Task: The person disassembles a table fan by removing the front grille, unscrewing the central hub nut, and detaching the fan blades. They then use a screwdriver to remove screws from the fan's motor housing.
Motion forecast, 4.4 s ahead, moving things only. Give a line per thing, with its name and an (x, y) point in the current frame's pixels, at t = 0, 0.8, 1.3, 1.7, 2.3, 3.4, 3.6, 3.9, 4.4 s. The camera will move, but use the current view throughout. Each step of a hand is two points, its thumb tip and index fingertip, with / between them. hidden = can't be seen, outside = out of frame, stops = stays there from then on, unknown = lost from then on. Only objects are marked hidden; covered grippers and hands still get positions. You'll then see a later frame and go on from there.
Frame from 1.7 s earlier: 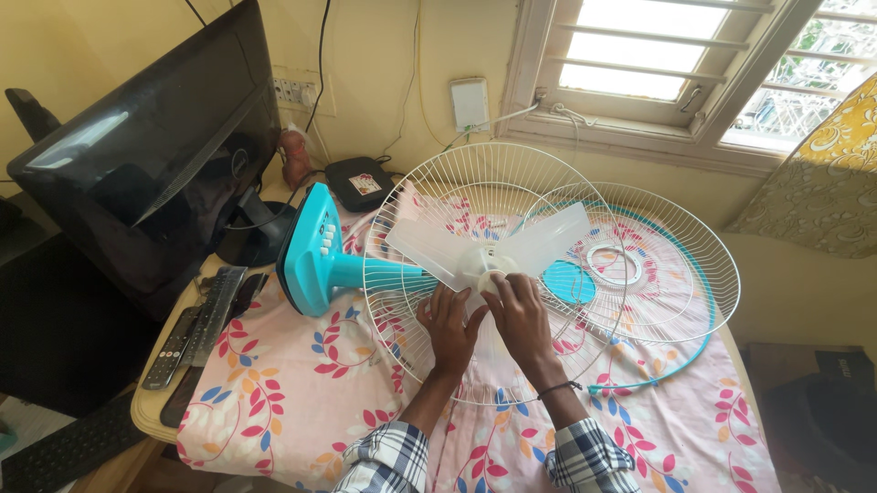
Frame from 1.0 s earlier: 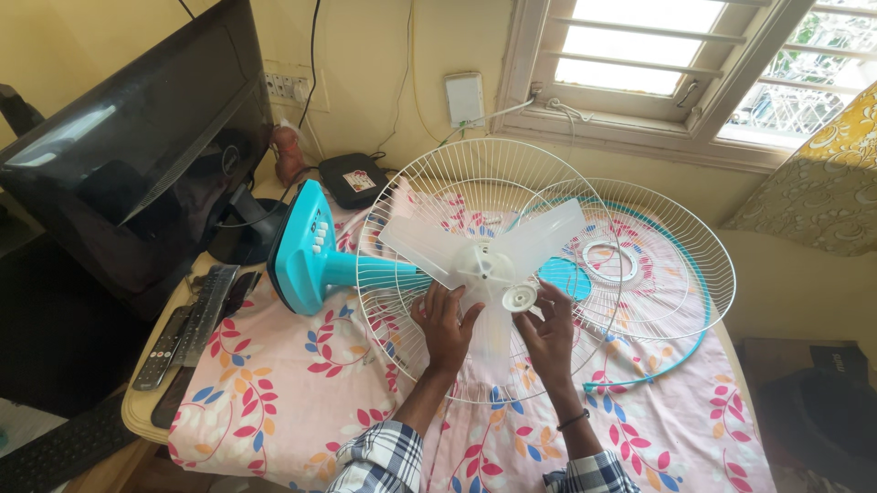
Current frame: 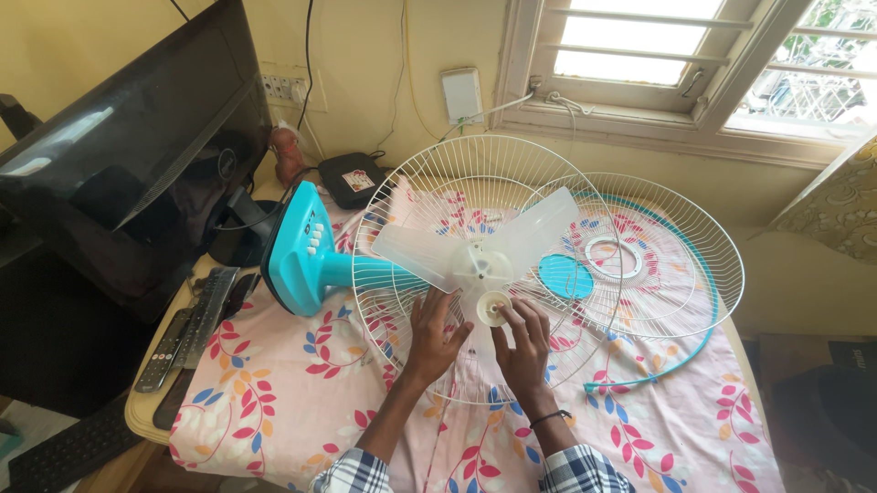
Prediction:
white round hub nut: (493, 308) (483, 313) (410, 345) (343, 357) (344, 341) stops
left hand: (472, 324)/(456, 290) (493, 328)/(477, 288) (412, 348)/(400, 326) (340, 362)/(329, 344) (341, 346)/(329, 333) (453, 307)/(450, 294) (461, 298)/(459, 285) (468, 289)/(460, 285) (471, 287)/(458, 281)
right hand: (497, 324)/(503, 304) (488, 326)/(502, 303) (479, 330)/(491, 301) (472, 333)/(480, 298) (469, 334)/(478, 298) (501, 317)/(507, 312) stops

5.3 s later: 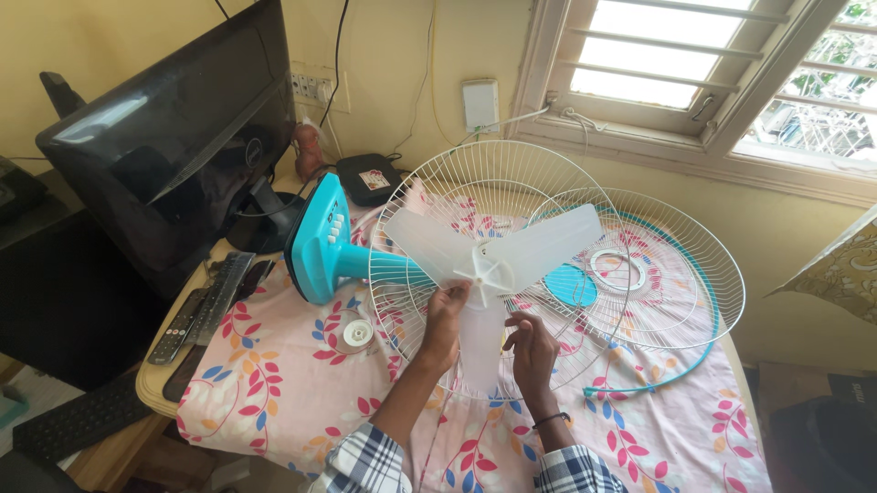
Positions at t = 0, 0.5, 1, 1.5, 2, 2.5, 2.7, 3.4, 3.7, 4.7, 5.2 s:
translucent three-blade fan propeller: (482, 275) (443, 303) (430, 305) (430, 307) (430, 287) (425, 273) (429, 267) (436, 278) (436, 294) (447, 300) (480, 280)
teal table fan body with rear grille: (423, 271) (423, 271) (423, 271) (432, 269) (434, 259) (430, 246) (431, 244) (432, 247) (431, 250) stops
left hand: (464, 284)/(471, 283) (430, 313)/(434, 307) (415, 314)/(384, 293) (417, 312)/(421, 314) (416, 295)/(396, 277) (411, 278)/(414, 281) (415, 272)/(418, 277) (419, 286)/(400, 272) (420, 299)/(392, 272) (419, 283)/(411, 273) (348, 305)/(355, 302)
right hand: (521, 319)/(513, 316) (510, 319)/(511, 313) (514, 320)/(514, 313) (600, 320)/(627, 319) (572, 335)/(585, 313) (564, 311)/(579, 295) (568, 299)/(578, 288) (574, 300)/(591, 296) (561, 306)/(608, 298) (477, 350)/(508, 302) (487, 337)/(532, 303)

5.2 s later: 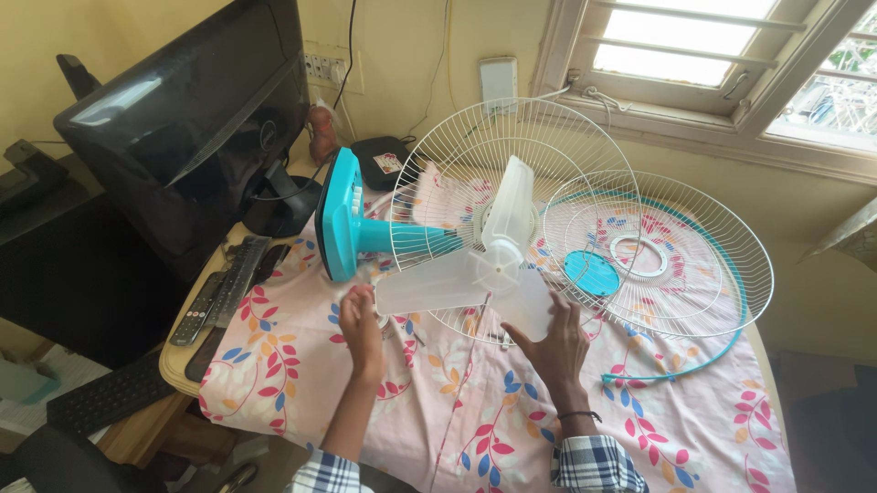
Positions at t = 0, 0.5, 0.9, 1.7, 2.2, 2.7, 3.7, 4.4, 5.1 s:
translucent three-blade fan propeller: (497, 267) (498, 275) (556, 283) (720, 274) (640, 272) (630, 260) stops
left hand: (365, 291)/(371, 288) (452, 296)/(442, 289) (474, 297)/(419, 291) (564, 335)/(571, 316) (564, 337)/(572, 317) (577, 340)/(568, 310) (440, 290)/(423, 266) (436, 287)/(422, 264) (424, 274)/(424, 264)
right hand: (504, 325)/(551, 291) (504, 335)/(553, 299) (548, 347)/(607, 323) (654, 324)/(719, 340) (640, 319)/(675, 295) (621, 332)/(645, 311) (521, 290)/(526, 278) (558, 296)/(559, 288) (646, 332)/(663, 338)

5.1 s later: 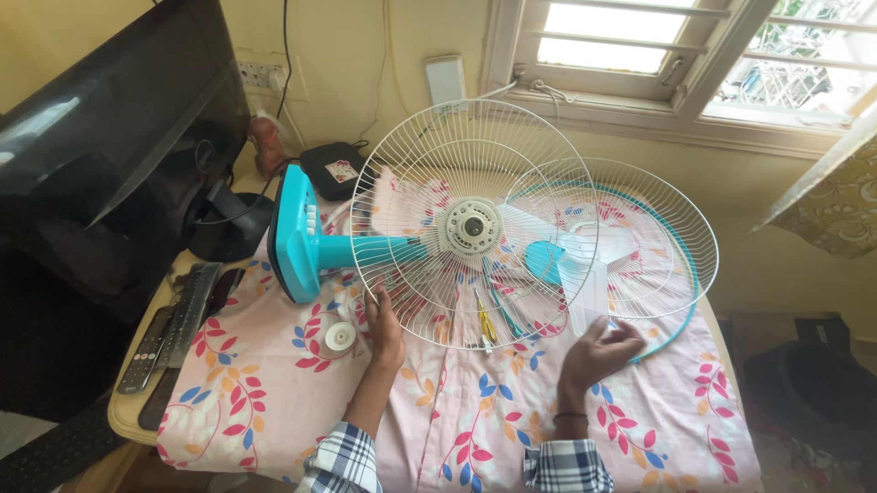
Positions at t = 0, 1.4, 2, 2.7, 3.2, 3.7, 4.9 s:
teal table fan body with rear grille: (410, 249) (415, 248) (408, 239) (411, 235) (411, 231) (428, 232) (418, 245)
left hand: (378, 286)/(378, 275) (399, 296)/(388, 288) (358, 301)/(350, 285) (396, 259)/(382, 222) (402, 249)/(386, 218) (404, 261)/(398, 227) (411, 338)/(410, 327)
right hand: (603, 321)/(620, 325) (525, 330)/(541, 337) (536, 295)/(542, 297) (500, 299)/(524, 284) (505, 292)/(523, 270) (543, 262)/(553, 242) (470, 308)/(477, 293)

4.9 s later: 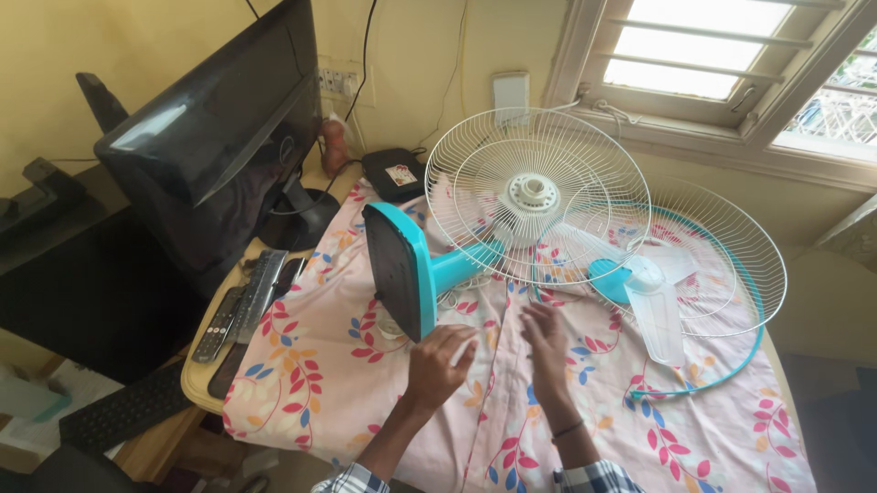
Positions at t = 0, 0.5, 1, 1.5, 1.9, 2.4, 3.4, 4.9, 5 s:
teal table fan body with rear grille: (486, 252) (482, 253) (496, 249) (525, 258) (525, 258) (520, 254) (510, 250) (523, 252) (523, 252)
yellow-handled screwdriver: (544, 327) (544, 327) (544, 327) hidden hidden hidden hidden (558, 334) (560, 335)
left hand: (474, 342)/(473, 331) (397, 334)/(392, 318) (402, 326)/(400, 313) (457, 301)/(455, 288) (471, 309)/(462, 294) (489, 321)/(468, 290) (491, 320)/(464, 295) (484, 316)/(458, 292) (486, 316)/(458, 290)
right hand: (528, 319)/(534, 306) (402, 328)/(440, 286) (446, 335)/(464, 303) (528, 368)/(538, 324) (629, 281)/(600, 279) (570, 278)/(621, 266) (559, 254)/(608, 242) (555, 342)/(561, 333) (555, 341)/(562, 332)

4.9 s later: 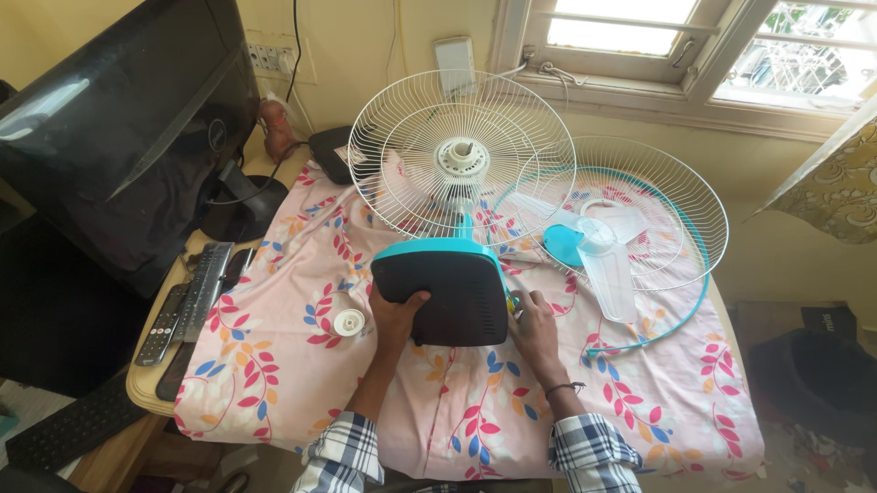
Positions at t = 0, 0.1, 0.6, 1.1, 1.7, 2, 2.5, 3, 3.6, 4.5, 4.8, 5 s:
yellow-handled screwdriver: (511, 301) (513, 302) (521, 309) (527, 279) (535, 292) (548, 277) (543, 298) (474, 298) (470, 297) (458, 295) stops
left hand: (430, 290)/(404, 268) (432, 290)/(403, 266) (442, 290)/(406, 266) (431, 283)/(406, 257) (432, 273)/(415, 238) (435, 269)/(412, 238) (440, 268)/(413, 229) (448, 268)/(430, 238) (454, 260)/(434, 227) stops
right hand: (505, 309)/(511, 300) (505, 308)/(512, 299) (512, 307)/(521, 302) (542, 289)/(537, 284) (529, 292)/(534, 279) (553, 287)/(556, 276) (549, 308)/(547, 296) (488, 313)/(492, 299) (474, 307)/(482, 290) (462, 308)/(470, 293) stops

